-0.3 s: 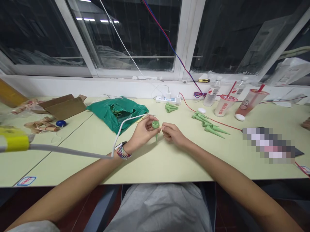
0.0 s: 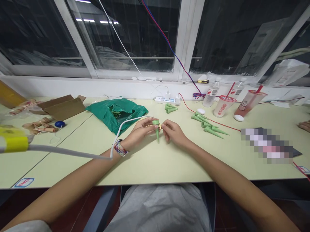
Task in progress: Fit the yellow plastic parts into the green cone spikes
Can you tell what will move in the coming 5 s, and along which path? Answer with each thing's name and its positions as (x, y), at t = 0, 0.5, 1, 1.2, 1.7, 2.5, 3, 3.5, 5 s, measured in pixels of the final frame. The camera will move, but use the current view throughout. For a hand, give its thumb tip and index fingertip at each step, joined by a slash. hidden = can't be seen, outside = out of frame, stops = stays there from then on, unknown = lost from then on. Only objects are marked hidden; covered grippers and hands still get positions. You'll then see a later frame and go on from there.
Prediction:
green cone spike: (157, 129) (156, 132) (157, 128) (155, 123) (171, 117) (172, 113) stops
green cone spike: (197, 118) (197, 118) (197, 118) (197, 118) (197, 118) (193, 115) (190, 113) (146, 117) (134, 118)
left hand: (159, 126)/(158, 121) (158, 129)/(159, 128) (158, 125)/(158, 122) (158, 126)/(155, 120) (154, 124)/(153, 120) (149, 121)/(149, 119) (151, 122)/(150, 120) (153, 121)/(153, 114) (139, 114)/(137, 117)
right hand: (161, 125)/(163, 130) (161, 129)/(163, 135) (160, 125)/(162, 127) (158, 130)/(163, 123) (178, 118)/(175, 118) (188, 115)/(188, 113) (195, 119)/(190, 115) (149, 116)/(153, 113) (152, 136)/(149, 138)

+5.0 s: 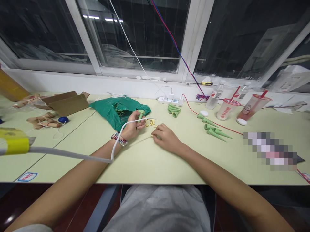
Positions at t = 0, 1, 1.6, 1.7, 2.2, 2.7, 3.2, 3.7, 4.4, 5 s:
green cone spike: (140, 117) (150, 126) (153, 128) (153, 128) (154, 132) (155, 128) (146, 123) (152, 127) (158, 125) (161, 126)
left hand: (143, 113)/(140, 116) (154, 119)/(154, 125) (155, 117)/(155, 123) (155, 117)/(156, 124) (156, 119)/(153, 126) (154, 115)/(154, 122) (143, 109)/(145, 117) (148, 111)/(149, 118) (158, 126)/(155, 120) (161, 126)/(158, 122)
right hand: (155, 135)/(152, 137) (159, 125)/(161, 126) (156, 131)/(155, 132) (157, 131)/(155, 133) (157, 132)/(155, 138) (154, 127)/(155, 129) (166, 123)/(164, 125) (159, 128)/(156, 128) (164, 124)/(163, 124) (162, 125)/(161, 124)

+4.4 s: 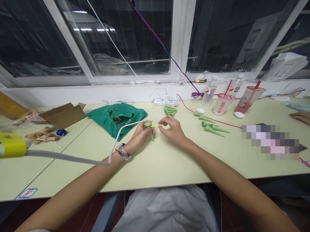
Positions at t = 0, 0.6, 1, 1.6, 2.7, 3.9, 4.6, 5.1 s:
green cone spike: (150, 129) (152, 130) (153, 130) (151, 129) (151, 130) (153, 137) (155, 128) (153, 131)
left hand: (155, 128)/(151, 123) (157, 128)/(155, 125) (158, 129)/(156, 125) (157, 128)/(154, 125) (157, 129)/(156, 128) (159, 132)/(159, 133) (159, 131)/(159, 122) (160, 131)/(159, 130)
right hand: (161, 126)/(159, 126) (158, 127)/(158, 126) (159, 123)/(161, 130) (158, 126)/(159, 126) (157, 127)/(159, 127) (156, 130)/(161, 134) stops

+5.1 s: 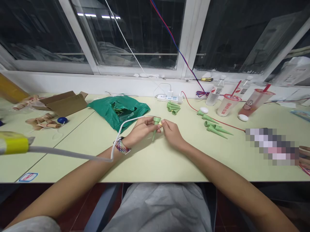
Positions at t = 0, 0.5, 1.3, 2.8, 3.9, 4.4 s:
green cone spike: (156, 126) (151, 118) (177, 122) (181, 112) stops
green cone spike: (209, 119) (209, 119) (209, 119) (144, 123) (158, 130) (162, 130)
left hand: (163, 127)/(161, 125) (159, 122)/(153, 118) (157, 125)/(156, 120) (150, 113)/(151, 112) (160, 123)/(161, 120) (161, 125)/(163, 123)
right hand: (162, 121)/(164, 129) (157, 125)/(160, 126) (184, 122)/(182, 122) (147, 113)/(150, 112) (167, 123)/(166, 121) (165, 125)/(166, 125)

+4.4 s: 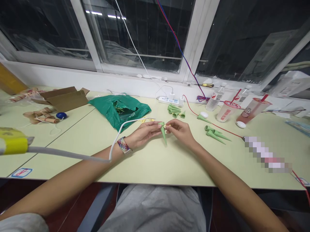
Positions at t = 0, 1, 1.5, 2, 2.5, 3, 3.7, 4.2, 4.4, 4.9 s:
green cone spike: (163, 132) (164, 131) (164, 130) (164, 132) (150, 116) (145, 114) (157, 129) stops
small yellow plastic part: hidden hidden hidden hidden hidden (155, 127) (164, 129) (163, 130) (164, 128) (164, 127)
left hand: (162, 126)/(164, 125) (163, 126)/(162, 124) (163, 129)/(162, 123) (164, 131)/(163, 125) (153, 114)/(153, 108) (149, 111)/(148, 108) (162, 129)/(163, 126) stops
right hand: (166, 127)/(167, 127) (166, 128)/(167, 126) (166, 128)/(169, 128) (166, 130)/(168, 130) (161, 122)/(161, 121) (159, 127)/(156, 127) (167, 129)/(164, 130) (165, 128)/(165, 130) (166, 128)/(166, 130) (168, 125)/(167, 132)

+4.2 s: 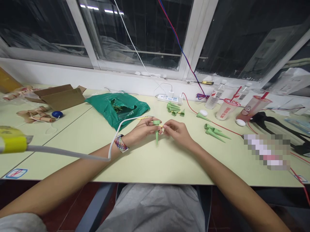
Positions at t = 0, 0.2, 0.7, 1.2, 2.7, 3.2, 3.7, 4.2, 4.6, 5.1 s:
left hand: (162, 128)/(163, 122) (163, 128)/(164, 123) (162, 128)/(163, 123) (164, 129)/(164, 123) (165, 130)/(163, 123) (166, 129)/(165, 125) (164, 130)/(164, 131) (164, 130)/(164, 128) (162, 133)/(165, 126) (165, 130)/(164, 123)
right hand: (164, 127)/(164, 129) (165, 126)/(165, 129) (166, 124)/(166, 131) (165, 128)/(167, 130) (165, 123)/(168, 132) (166, 128)/(166, 131) (164, 129)/(169, 135) (164, 128)/(166, 135) (163, 125)/(169, 134) (165, 123)/(166, 134)

